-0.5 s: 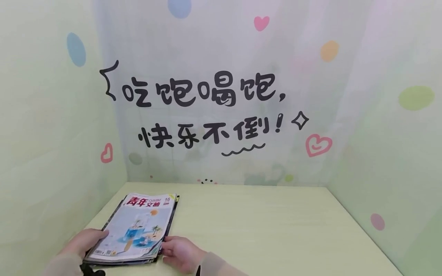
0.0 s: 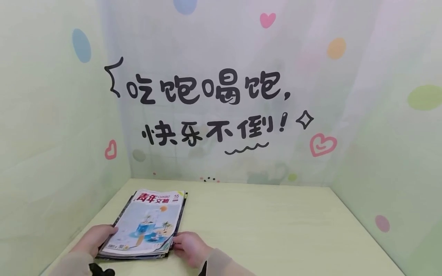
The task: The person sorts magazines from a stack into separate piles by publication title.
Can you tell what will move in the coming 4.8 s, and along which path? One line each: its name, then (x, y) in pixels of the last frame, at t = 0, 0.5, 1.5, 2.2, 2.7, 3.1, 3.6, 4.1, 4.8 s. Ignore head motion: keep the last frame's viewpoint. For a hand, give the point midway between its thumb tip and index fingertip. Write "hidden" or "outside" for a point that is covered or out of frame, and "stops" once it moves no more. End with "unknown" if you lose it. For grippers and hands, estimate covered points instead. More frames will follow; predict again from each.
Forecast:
white magazine with red title: (146, 222) (158, 221) (192, 214) (217, 207) (231, 205) (234, 203) stops
right hand: (164, 236) (175, 233) (212, 226) (236, 221) (250, 219) stops

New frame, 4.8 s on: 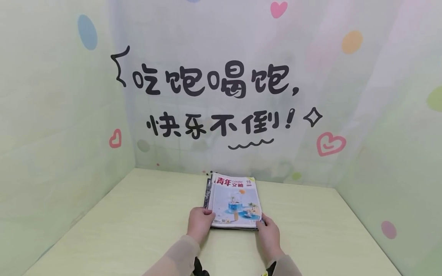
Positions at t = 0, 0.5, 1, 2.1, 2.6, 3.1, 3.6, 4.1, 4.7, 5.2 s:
white magazine with red title: (235, 200) (235, 205) (234, 208) (234, 210) (234, 210) (243, 208) (270, 204) (285, 208) (290, 206) (289, 207)
left hand: (207, 213) (205, 220) (204, 219) (202, 222) (203, 225) (214, 220) (241, 214) (259, 222) (266, 223) (254, 220)
right hand: (252, 216) (252, 223) (256, 223) (252, 228) (254, 229) (263, 224) (290, 222) (306, 226) (311, 222) (298, 214)

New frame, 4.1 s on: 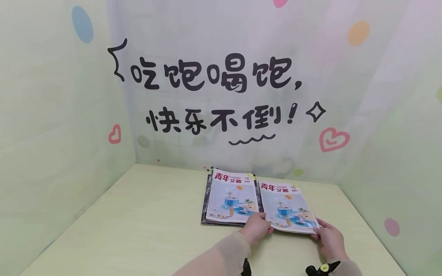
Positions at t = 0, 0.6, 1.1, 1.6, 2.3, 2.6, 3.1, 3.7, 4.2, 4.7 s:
left hand: (260, 219) (267, 220) (254, 218) (221, 207) (200, 209) (201, 211) (202, 211) (201, 214) stops
right hand: (307, 223) (313, 219) (299, 211) (261, 209) (251, 216) (251, 216) (251, 216) (250, 218) stops

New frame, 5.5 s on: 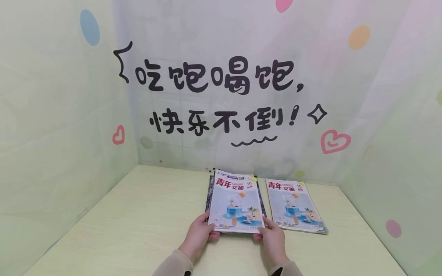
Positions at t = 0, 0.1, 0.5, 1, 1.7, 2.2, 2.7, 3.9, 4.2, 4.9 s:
white magazine with red title: (235, 202) (237, 202) (250, 201) (276, 200) (294, 206) stops
left hand: (205, 218) (206, 218) (220, 215) (248, 212) (270, 221) (274, 230) (272, 231) (228, 211) (210, 209) (204, 214)
right hand: (254, 223) (255, 222) (270, 220) (296, 220) (317, 226) (317, 227) (319, 227) (260, 213) (254, 216) (253, 218)

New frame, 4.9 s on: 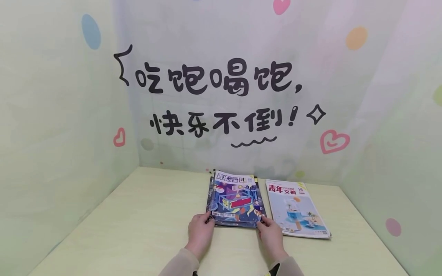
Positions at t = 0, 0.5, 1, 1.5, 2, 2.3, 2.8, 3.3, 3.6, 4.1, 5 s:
purple cartoon-cover magazine: (237, 199) (237, 199) (237, 200) (237, 204) (236, 205) (235, 206) (235, 207) (236, 204) (240, 203) (257, 206) (296, 214)
left hand: (204, 214) (204, 216) (203, 217) (203, 217) (203, 217) (203, 216) (204, 218) (204, 217) (209, 217) (228, 221) (268, 224)
right hand: (253, 218) (253, 220) (251, 221) (254, 222) (254, 221) (253, 222) (253, 223) (255, 221) (259, 221) (278, 224) (318, 229)

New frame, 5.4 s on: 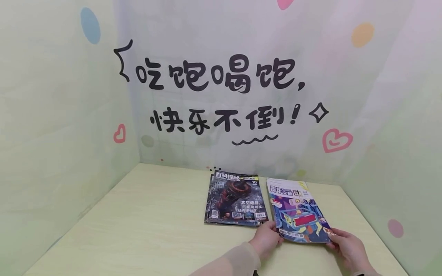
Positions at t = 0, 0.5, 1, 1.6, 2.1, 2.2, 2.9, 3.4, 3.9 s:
left hand: (272, 229) (272, 231) (265, 225) (234, 213) (205, 209) (203, 210) (204, 212) (203, 214) (200, 217)
right hand: (321, 229) (320, 231) (309, 219) (268, 216) (259, 217) (258, 217) (258, 218) (257, 220) (255, 222)

